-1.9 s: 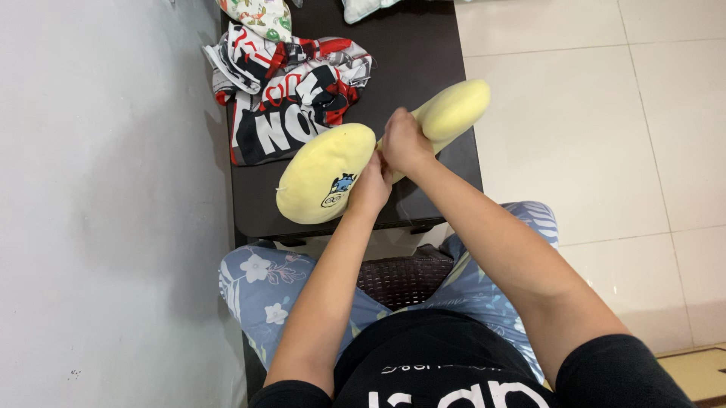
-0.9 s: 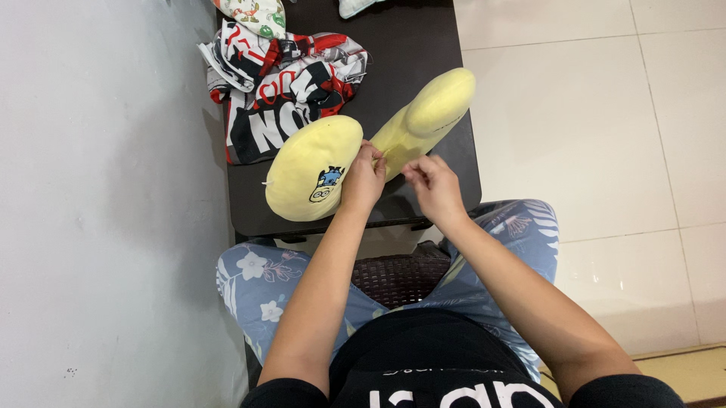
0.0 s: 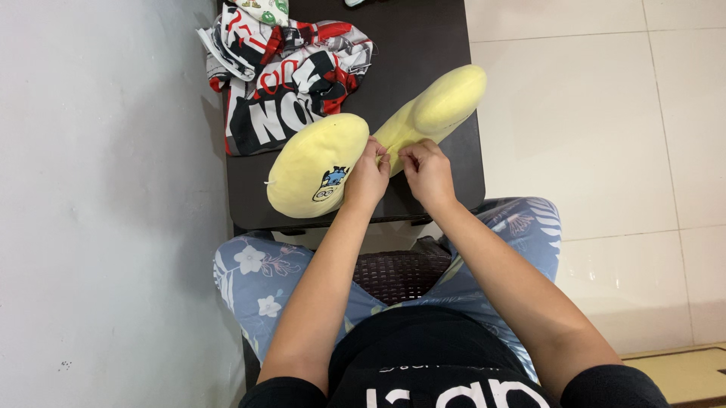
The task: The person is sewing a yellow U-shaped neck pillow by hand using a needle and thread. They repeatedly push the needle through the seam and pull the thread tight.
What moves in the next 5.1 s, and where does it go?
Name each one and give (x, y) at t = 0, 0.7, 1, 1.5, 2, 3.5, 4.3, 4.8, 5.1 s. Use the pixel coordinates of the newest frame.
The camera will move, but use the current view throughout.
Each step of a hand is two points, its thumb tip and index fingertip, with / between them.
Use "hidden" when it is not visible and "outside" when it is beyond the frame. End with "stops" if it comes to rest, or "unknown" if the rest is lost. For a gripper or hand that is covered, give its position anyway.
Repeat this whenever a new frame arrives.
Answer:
right hand: (405, 157)/(404, 152) (401, 156)/(403, 154) (401, 156)/(403, 154) (399, 157)/(400, 156) (404, 161)/(409, 153) (382, 149)/(382, 128) (371, 127)/(376, 121) (404, 163)/(411, 156) (408, 158)/(409, 153)

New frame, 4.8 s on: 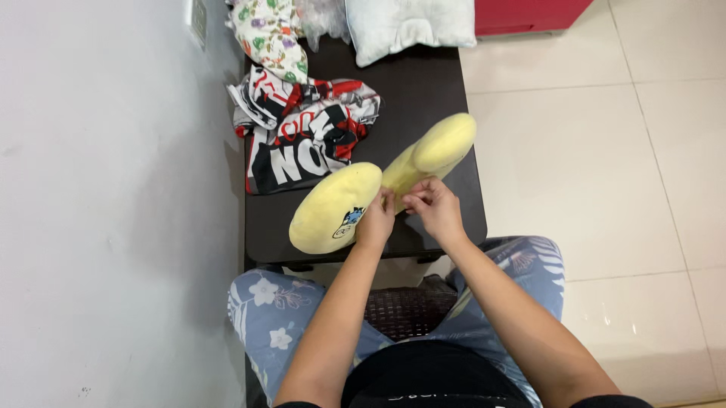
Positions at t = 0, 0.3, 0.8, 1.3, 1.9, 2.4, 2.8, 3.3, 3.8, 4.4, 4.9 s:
sewing needle with thread: (403, 198) (402, 183) (398, 195) (389, 179) (382, 152) (408, 198) (400, 192) stops
right hand: (407, 194)/(412, 188) (409, 189)/(410, 184) (404, 197)/(406, 193) (394, 181)/(395, 178) (391, 150)/(391, 151) (415, 201)/(416, 198) (406, 195)/(409, 192) (404, 194)/(407, 189) (402, 193)/(406, 190) (401, 191)/(402, 190) (407, 194)/(411, 187)

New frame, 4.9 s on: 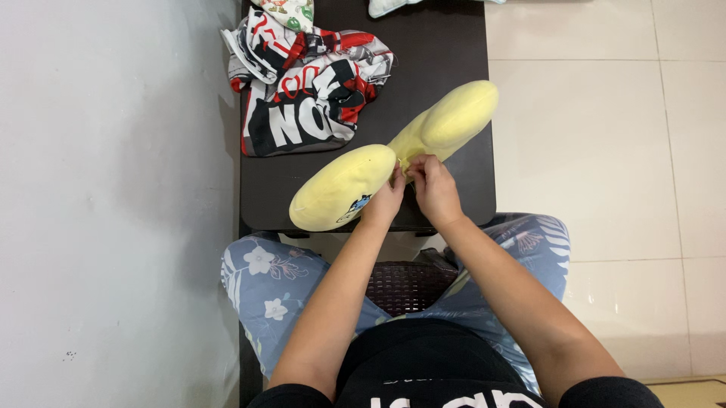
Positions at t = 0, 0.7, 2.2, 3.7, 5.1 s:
right hand: (413, 172)/(418, 164) (396, 167)/(399, 158) (408, 164)/(406, 158) (412, 171)/(414, 170) (427, 165)/(426, 159)

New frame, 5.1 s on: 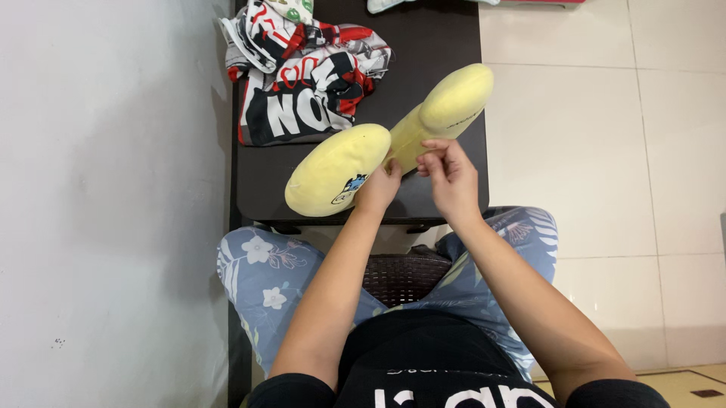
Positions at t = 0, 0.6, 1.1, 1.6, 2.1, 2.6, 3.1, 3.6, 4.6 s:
sewing needle with thread: (417, 161) (402, 161) (400, 162) (399, 161) (400, 163) (398, 158) hidden hidden (397, 176)
right hand: (427, 153)/(426, 147) (406, 163)/(410, 160) (404, 163)/(407, 160) (403, 163)/(405, 161) (405, 161)/(415, 163) (403, 157)/(413, 157) (393, 150)/(400, 151) (390, 168)/(401, 144) (402, 176)/(403, 173)

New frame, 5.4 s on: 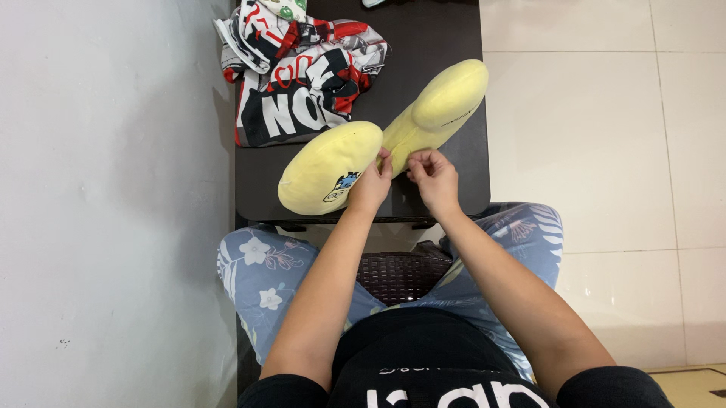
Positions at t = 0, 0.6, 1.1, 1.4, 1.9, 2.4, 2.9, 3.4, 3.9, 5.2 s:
sewing needle with thread: (407, 164) (411, 157) (389, 151) (384, 136) (401, 144) (401, 135) (412, 175) (398, 166) stops
right hand: (412, 160)/(411, 160) (415, 156)/(416, 153) (396, 150)/(395, 144) (388, 136)/(385, 135) (406, 145)/(406, 145) (408, 130)/(408, 131) (420, 173)/(419, 171) (402, 167)/(405, 164) stops

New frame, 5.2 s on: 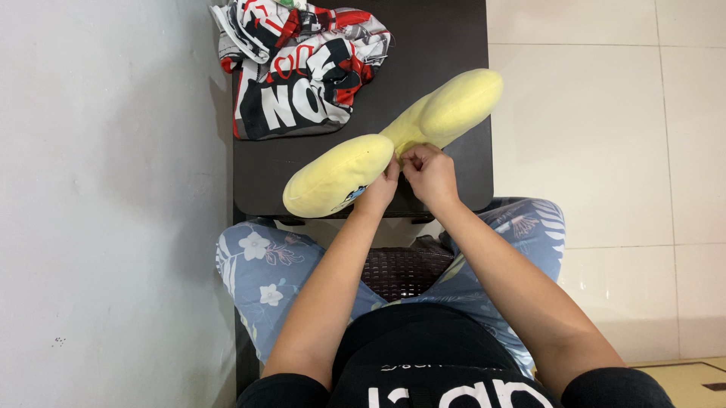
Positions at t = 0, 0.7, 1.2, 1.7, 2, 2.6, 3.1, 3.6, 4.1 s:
sewing needle with thread: (400, 159) (402, 160) (402, 162) (402, 157) (403, 158) (395, 137) (389, 118) (407, 155) (404, 157)
right hand: (405, 161)/(407, 157) (405, 159)/(405, 158) (406, 162)/(404, 161) (402, 158)/(404, 159) (404, 155)/(412, 151) (390, 157)/(398, 148) (390, 120)/(393, 121) (411, 154)/(410, 151) (409, 158)/(407, 153)

